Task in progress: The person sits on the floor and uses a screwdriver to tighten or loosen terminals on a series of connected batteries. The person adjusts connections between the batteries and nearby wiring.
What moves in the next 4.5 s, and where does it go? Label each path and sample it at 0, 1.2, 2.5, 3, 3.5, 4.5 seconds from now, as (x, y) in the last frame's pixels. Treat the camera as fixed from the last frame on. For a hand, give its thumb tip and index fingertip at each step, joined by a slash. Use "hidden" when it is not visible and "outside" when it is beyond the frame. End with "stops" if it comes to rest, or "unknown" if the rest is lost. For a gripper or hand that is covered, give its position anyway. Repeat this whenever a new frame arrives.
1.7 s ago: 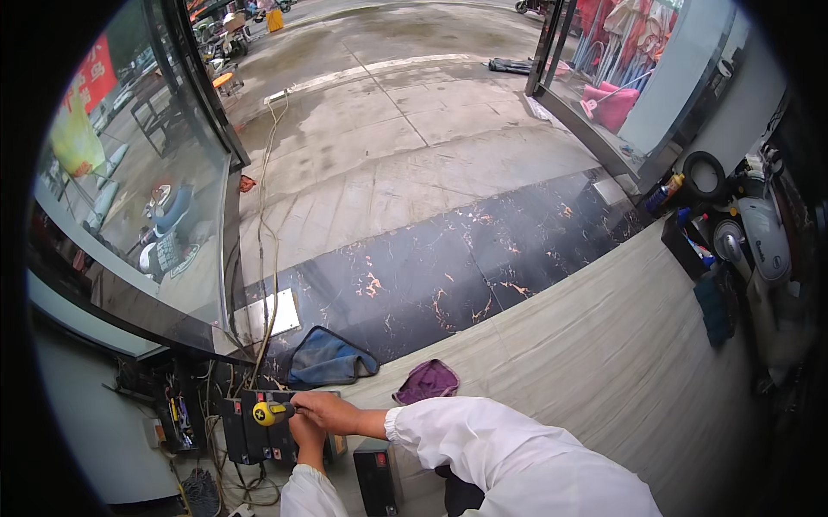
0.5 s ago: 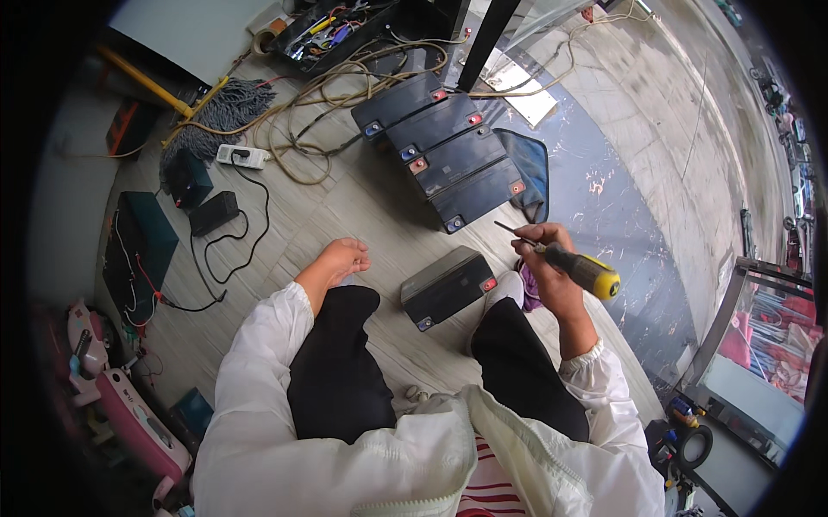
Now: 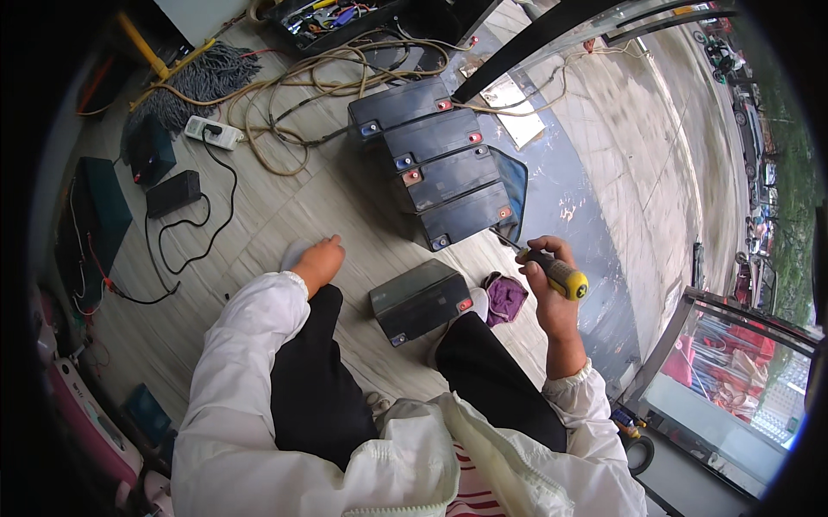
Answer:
yellow and black screwdriver: (549, 268) (497, 170) (463, 157) (471, 161) (465, 161) (474, 162)
right hand: (525, 262)/(534, 245) (486, 170)/(506, 151) (480, 157)/(492, 128) (493, 152)/(504, 135) (480, 140)/(499, 128) (500, 148)/(517, 132)

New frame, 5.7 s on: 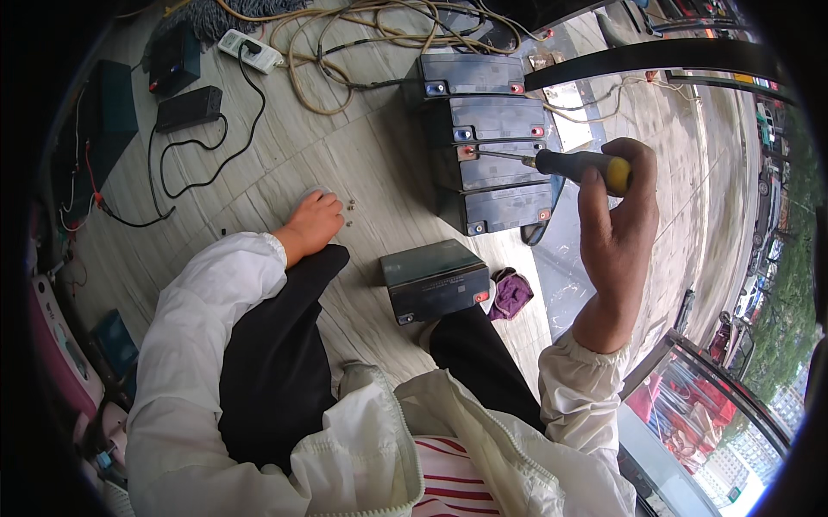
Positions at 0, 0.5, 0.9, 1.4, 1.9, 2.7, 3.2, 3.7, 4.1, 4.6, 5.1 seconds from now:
right hand: (588, 161)/(610, 152) (591, 169)/(611, 157) (595, 168)/(607, 164) (589, 173)/(601, 166) (590, 168)/(609, 157) (593, 169)/(609, 161) (592, 163)/(615, 154) (592, 169)/(610, 159) (593, 167)/(611, 154) (583, 179)/(608, 164) (589, 180)/(612, 164)

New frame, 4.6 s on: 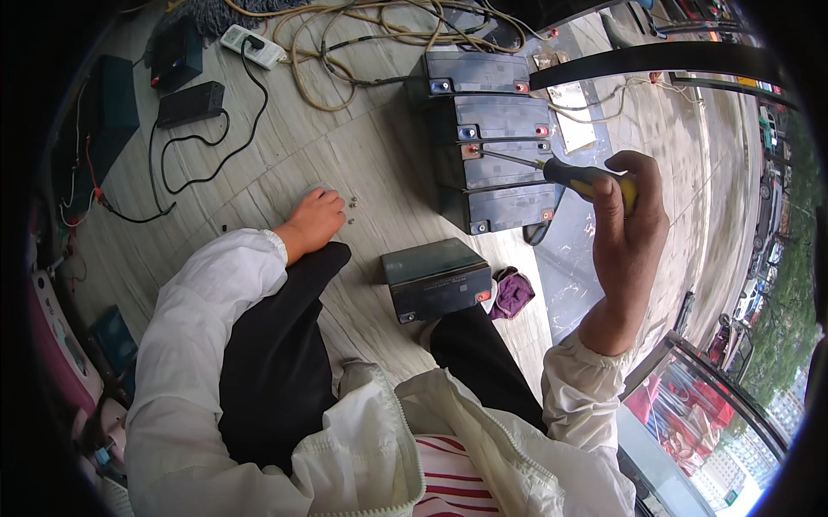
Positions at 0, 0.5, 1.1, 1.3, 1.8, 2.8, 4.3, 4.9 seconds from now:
yellow and black screwdriver: (564, 174) (566, 176) (565, 179) (568, 179) (564, 180) (565, 186) (428, 219) (559, 188)
small metal terminal screw: (474, 149) (476, 149) (473, 149) (474, 149) (473, 148) (474, 148) (360, 206) hidden
right hand: (589, 180)/(615, 166) (596, 181)/(619, 166) (602, 181)/(616, 170) (601, 187)/(621, 171) (592, 197)/(611, 174) (594, 195)/(616, 178) (442, 237)/(456, 209) (591, 197)/(602, 189)

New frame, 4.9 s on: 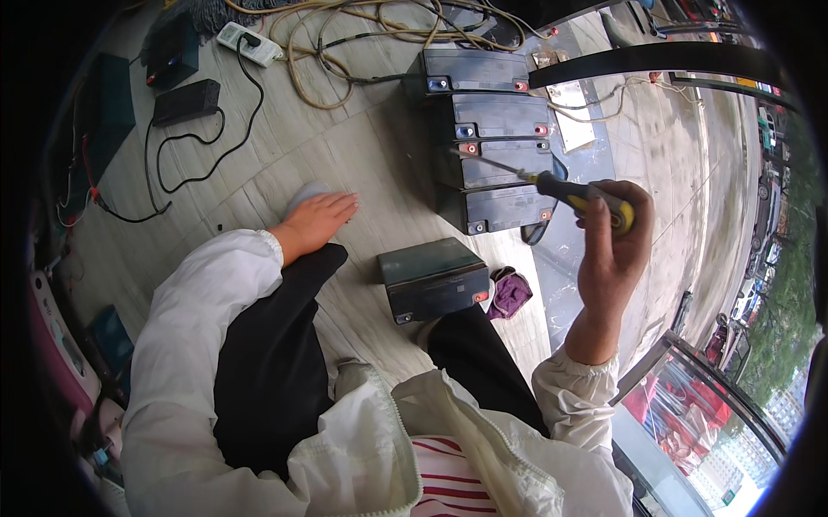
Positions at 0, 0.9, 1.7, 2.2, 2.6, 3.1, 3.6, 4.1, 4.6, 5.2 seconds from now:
yellow and black screwdriver: (559, 189) (621, 195) (628, 166) (629, 164) (630, 166) (628, 167) (628, 170) stops
right hand: (591, 199)/(603, 190) (645, 204)/(655, 204) (660, 161)/(665, 162) (672, 161)/(668, 159) (670, 164)/(668, 168) (668, 163)/(669, 166) (668, 169)/(670, 170) (670, 170)/(673, 169) (673, 172)/(672, 168) (668, 173)/(670, 175)

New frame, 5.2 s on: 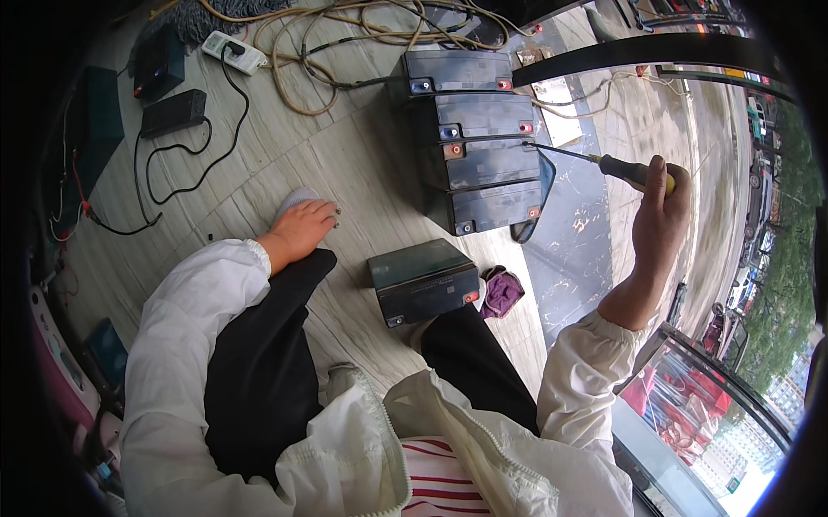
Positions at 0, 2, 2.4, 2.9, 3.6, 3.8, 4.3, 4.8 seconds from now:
right hand: (654, 164)/(656, 167) (657, 171)/(662, 153) (656, 172)/(675, 151) (659, 168)/(681, 151) (662, 172)/(683, 155) (663, 174)/(684, 156) (658, 172)/(674, 159) (655, 179)/(672, 165)

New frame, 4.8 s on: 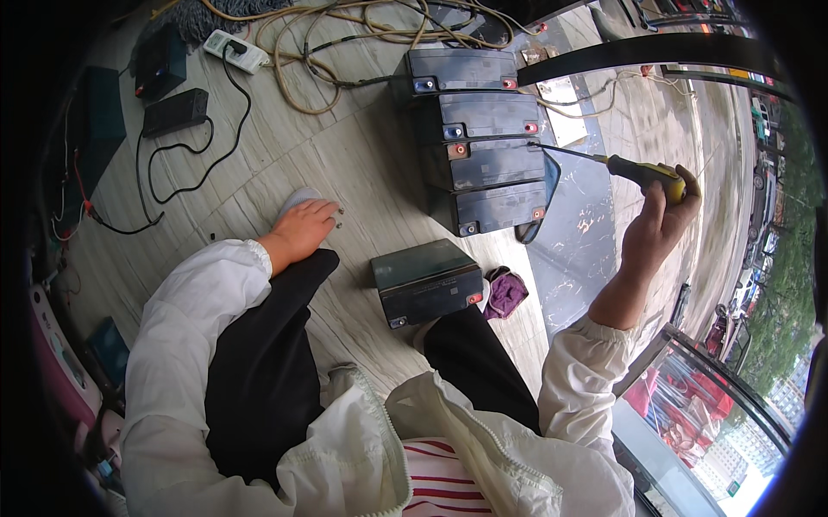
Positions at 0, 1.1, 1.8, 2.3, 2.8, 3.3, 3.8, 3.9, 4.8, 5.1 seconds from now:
yellow and black screwdriver: (624, 168) (624, 173) (621, 173) (618, 175) (619, 173) (623, 181) (500, 203) (455, 209) (410, 218) (413, 215)
small metal terminal screw: (532, 142) (531, 143) (532, 142) (532, 142) (532, 142) (536, 144) (397, 186) (380, 197) (351, 213) (351, 214)
left hand: (323, 232)/(331, 222) (324, 232)/(329, 222) (323, 232)/(330, 222) (325, 232)/(330, 222) (325, 232)/(330, 222) (323, 231)/(332, 221) (317, 229)/(353, 213) stops
right hand: (661, 181)/(679, 167) (654, 174)/(668, 173) (651, 177)/(664, 171) (654, 177)/(665, 174) (643, 180)/(665, 172) (649, 185)/(672, 181) (525, 210)/(559, 188) (472, 221)/(503, 192) (417, 232)/(439, 199) (424, 222)/(447, 194)

